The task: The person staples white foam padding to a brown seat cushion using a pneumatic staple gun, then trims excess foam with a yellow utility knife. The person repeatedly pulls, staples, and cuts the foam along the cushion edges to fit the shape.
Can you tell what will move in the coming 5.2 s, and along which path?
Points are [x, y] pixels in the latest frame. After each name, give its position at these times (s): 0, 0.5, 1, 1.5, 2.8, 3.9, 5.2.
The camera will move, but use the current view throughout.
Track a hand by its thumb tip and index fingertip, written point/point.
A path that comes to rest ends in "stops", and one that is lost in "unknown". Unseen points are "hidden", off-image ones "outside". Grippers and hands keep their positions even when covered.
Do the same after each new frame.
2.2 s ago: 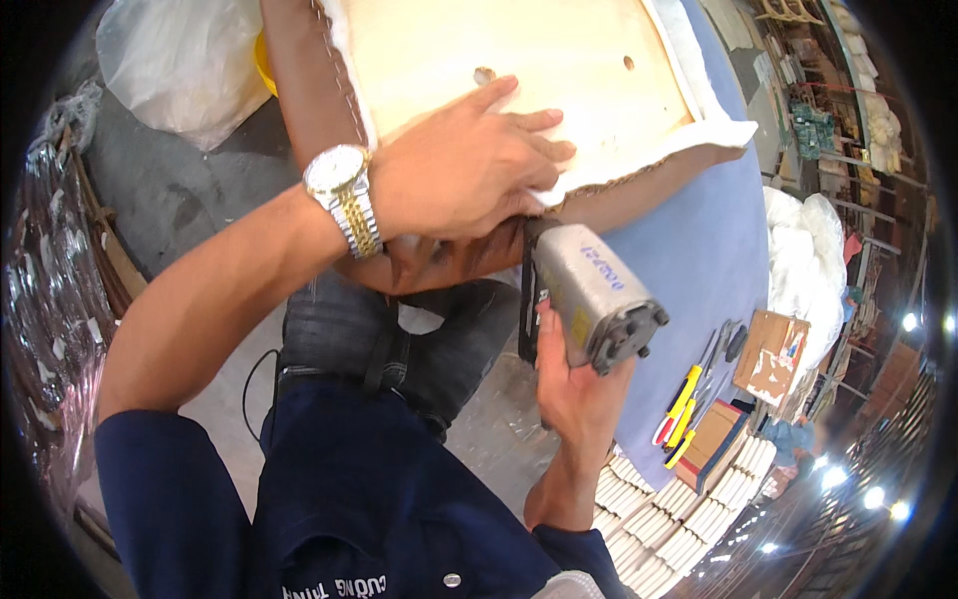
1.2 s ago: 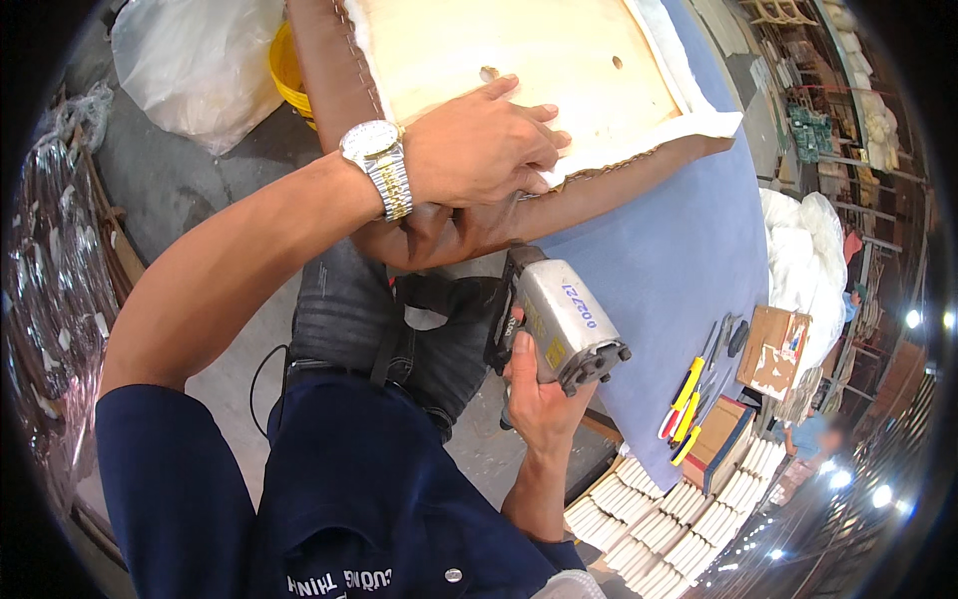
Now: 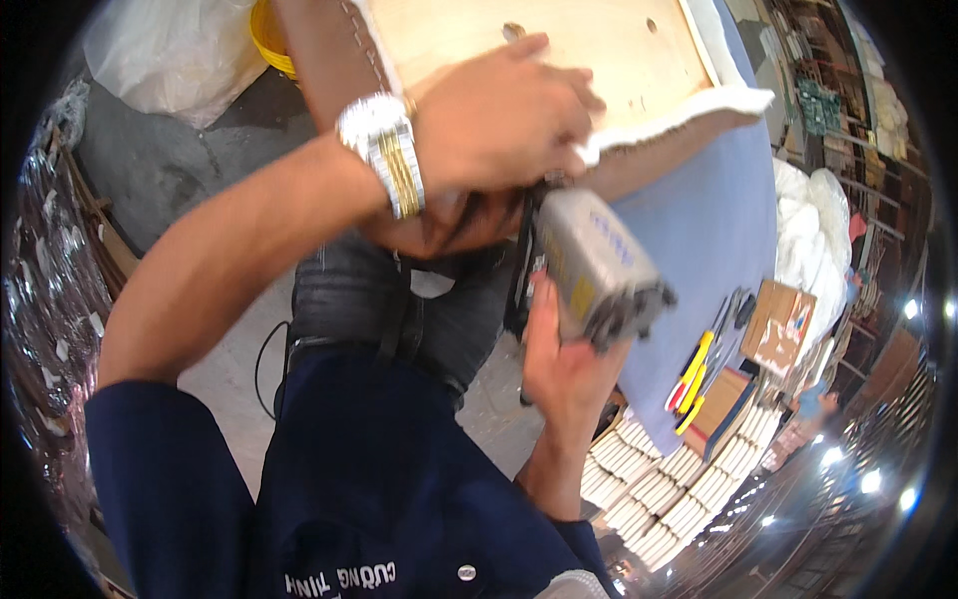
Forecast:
brown seat cushion with plywood base: [512, 42] [514, 32] [514, 39] [515, 30] [560, 52] [675, 143] [565, 78]
silver pneumatic staple gun: [590, 270] [572, 313] [585, 257] [563, 307] [654, 339] [669, 325] [610, 345]
left hand: [573, 165]/[553, 144] [535, 169]/[525, 153] [556, 167]/[533, 140] [519, 166]/[522, 141] [516, 113]/[524, 71] [617, 253]/[611, 236] [615, 250]/[625, 251]
right hand: [543, 294]/[563, 262] [521, 328]/[556, 294] [527, 281]/[550, 250] [516, 321]/[549, 281] [680, 339]/[678, 319] [695, 335]/[689, 308] [569, 352]/[609, 324]

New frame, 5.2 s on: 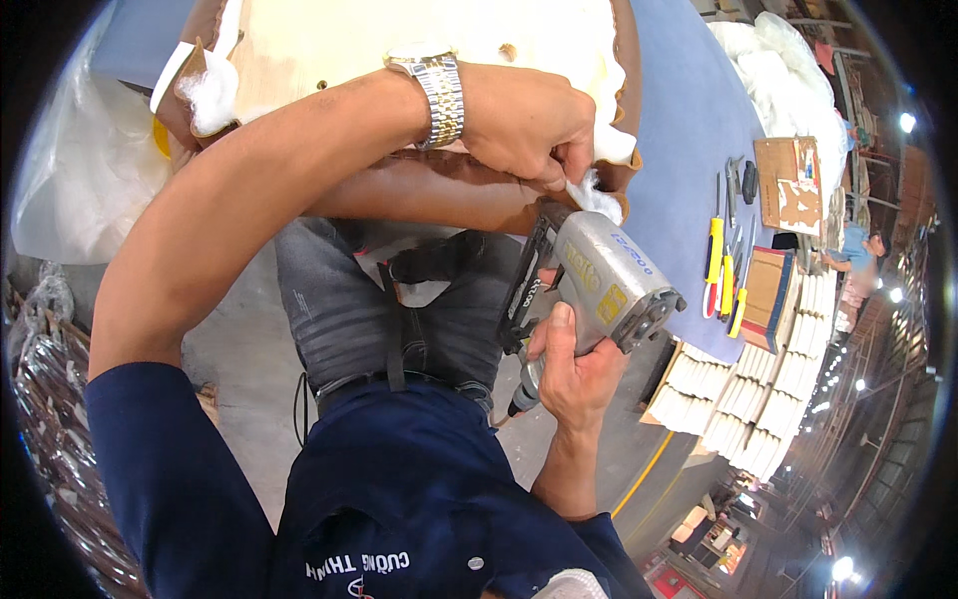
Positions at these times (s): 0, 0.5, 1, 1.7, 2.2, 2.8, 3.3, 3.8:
brown seat cushion with plywood base: [412, 52] [411, 59] [440, 72] [428, 73] [454, 66] [434, 65] [408, 68] [402, 67]
silver pneumatic staple gun: [590, 285] [598, 274] [595, 318] [606, 273] [544, 335] [571, 335] [571, 301] [569, 265]
left hand: [550, 186]/[565, 181] [546, 180]/[553, 173] [542, 186]/[521, 174] [543, 178]/[527, 177] [525, 243]/[533, 194] [515, 204]/[509, 187] [522, 195]/[525, 190] [520, 192]/[527, 179]
right hand: [548, 310]/[582, 263] [566, 296]/[568, 259] [552, 333]/[583, 293] [554, 298]/[567, 264] [507, 362]/[512, 330] [521, 356]/[560, 315] [509, 328]/[544, 288] [525, 292]/[522, 284]

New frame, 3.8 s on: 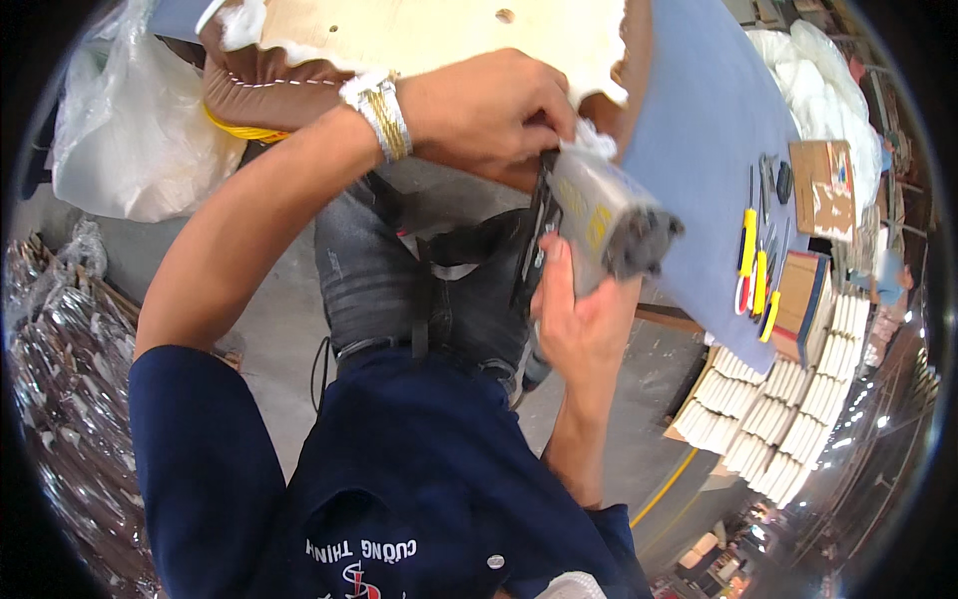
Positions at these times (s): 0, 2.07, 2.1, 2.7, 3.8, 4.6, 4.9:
brown seat cushion with plywood base: [442, 33] [434, 50] [432, 48] outside outside outside outside
silver pneumatic staple gun: [596, 222] [587, 259] [592, 253] [703, 142] [706, 165] stops
yellow and blue handled screwdriver: [748, 226] [748, 226] [748, 226] [748, 226] [598, 226] [595, 190] [613, 201]
left hand: [549, 148]/[556, 138] [533, 158]/[527, 150] [534, 155]/[528, 147] [415, 66]/[410, 55] [498, 78]/[502, 44] [480, 98]/[493, 49] [479, 104]/[529, 58]
right hand: [552, 246]/[550, 242] [520, 288]/[548, 253] [523, 283]/[545, 251] [704, 169]/[716, 144] [608, 286]/[614, 229] [627, 256]/[621, 185] [644, 262]/[628, 189]

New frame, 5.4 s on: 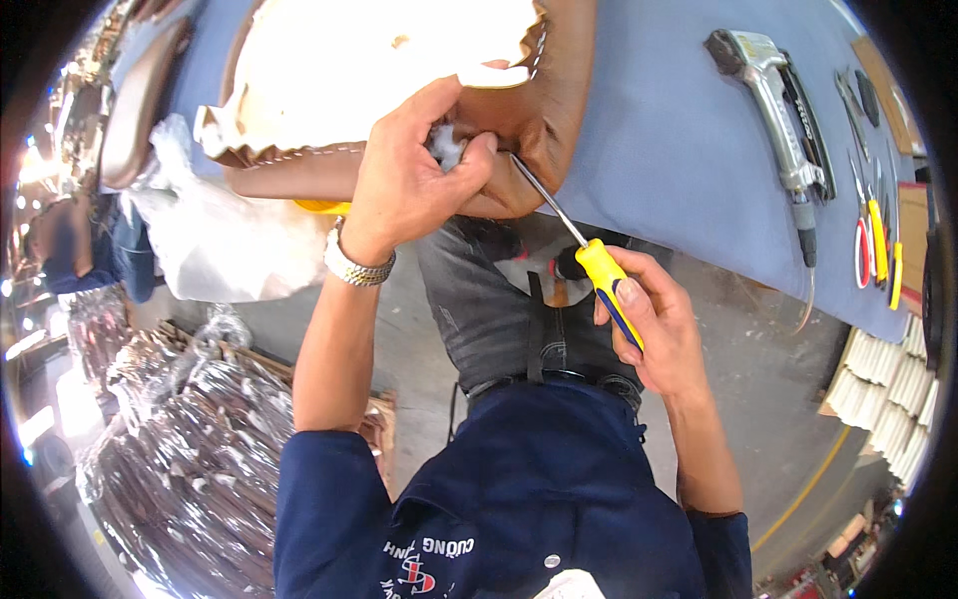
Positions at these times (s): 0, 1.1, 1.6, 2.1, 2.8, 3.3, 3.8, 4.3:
brown seat cushion with plywood base: [401, 48] [393, 29] [399, 36] [399, 36] [401, 33] [398, 47] [399, 54] [406, 53]
silver pneumatic staple gun: [778, 114] [778, 114] [778, 114] [778, 114] [778, 114] [778, 114] [762, 77] [774, 216]
yellow and blue handled screwdriver: [597, 265] [573, 258] [486, 322] [863, 220] [855, 208] stops
left hand: [481, 142]/[482, 92] [465, 104]/[448, 47] [407, 253]/[455, 240] [383, 169]/[365, 133] [477, 240]/[414, 130] [554, 236]/[521, 176] [518, 203]/[491, 151] [519, 183]/[509, 159]
right hand: [618, 286]/[595, 262] [604, 256]/[562, 237] [506, 337]/[496, 302] [857, 238]/[865, 221] [544, 203]/[464, 134] [488, 138]/[512, 102] [761, 109]/[778, 76] [761, 231]/[767, 204]

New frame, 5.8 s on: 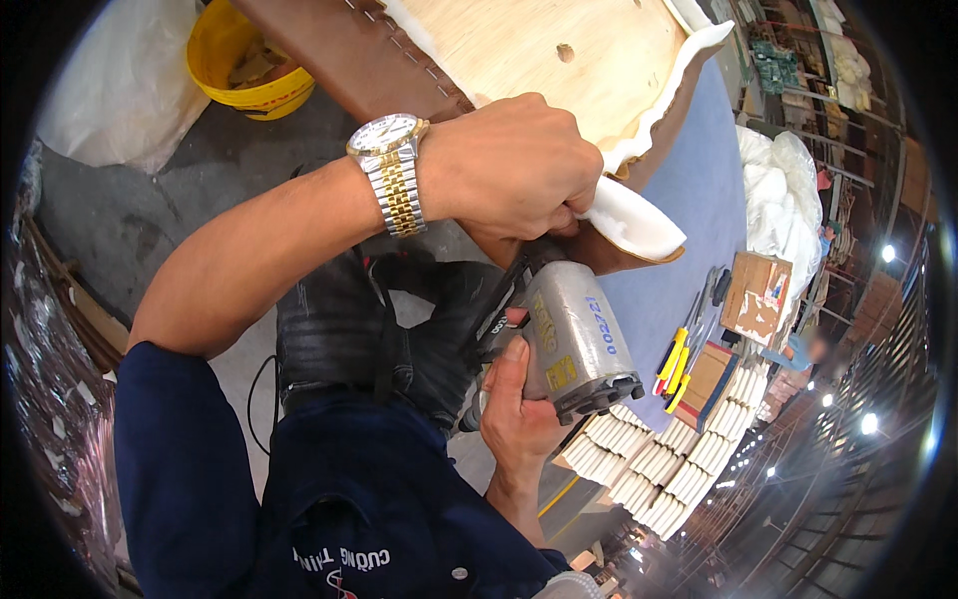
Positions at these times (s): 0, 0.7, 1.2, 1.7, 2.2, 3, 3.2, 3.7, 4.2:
brown seat cushion with plywood base: [531, 60] [557, 50] [544, 48] [524, 41] [515, 37] [513, 39] [503, 52] [527, 42] [527, 34]
silver pneumatic staple gun: [566, 337] [560, 371] [521, 367] [530, 353] [523, 335] [550, 333] [563, 350] [534, 364] [489, 365]
left hand: [558, 215]/[553, 205] [564, 236]/[543, 180] [519, 229]/[490, 170] [527, 212]/[484, 170] [538, 204]/[503, 170] [547, 203]/[514, 179] [545, 213]/[523, 196] [524, 208]/[501, 161] [521, 206]/[489, 155]
right hand: [511, 346]/[561, 312] [520, 380]/[536, 343] [486, 384]/[503, 346] [481, 369]/[508, 321] [469, 346]/[505, 310] [495, 340]/[526, 299] [506, 356]/[523, 316] [489, 378]/[518, 334] [452, 391]/[461, 371]

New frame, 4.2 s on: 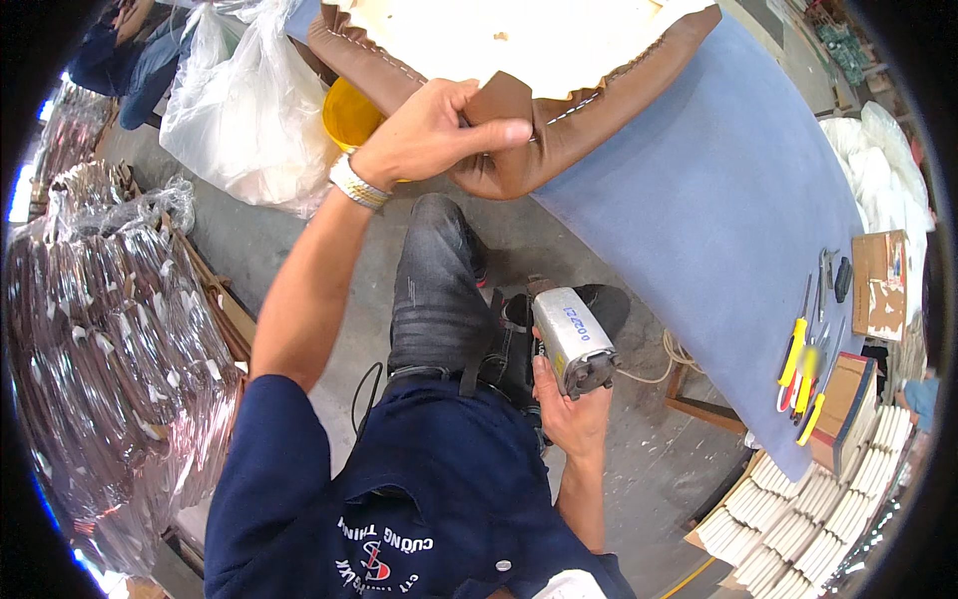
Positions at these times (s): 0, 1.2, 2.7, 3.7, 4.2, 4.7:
brown seat cushion with plywood base: [504, 42] [490, 50] [485, 37] [476, 42] [481, 46] [484, 44]
silver pneumatic staple gun: [569, 338] [563, 266] [593, 321] [562, 269] [569, 259] [572, 225]
left hand: [527, 143]/[514, 127] [535, 143]/[515, 133] [516, 111]/[495, 87] [516, 118]/[484, 113] [530, 130]/[497, 121] [521, 129]/[484, 125]
right hand: [532, 365]/[544, 348] [527, 290]/[535, 250] [552, 345]/[564, 326] [507, 299]/[519, 265] [532, 281]/[540, 234] [535, 260]/[547, 226]

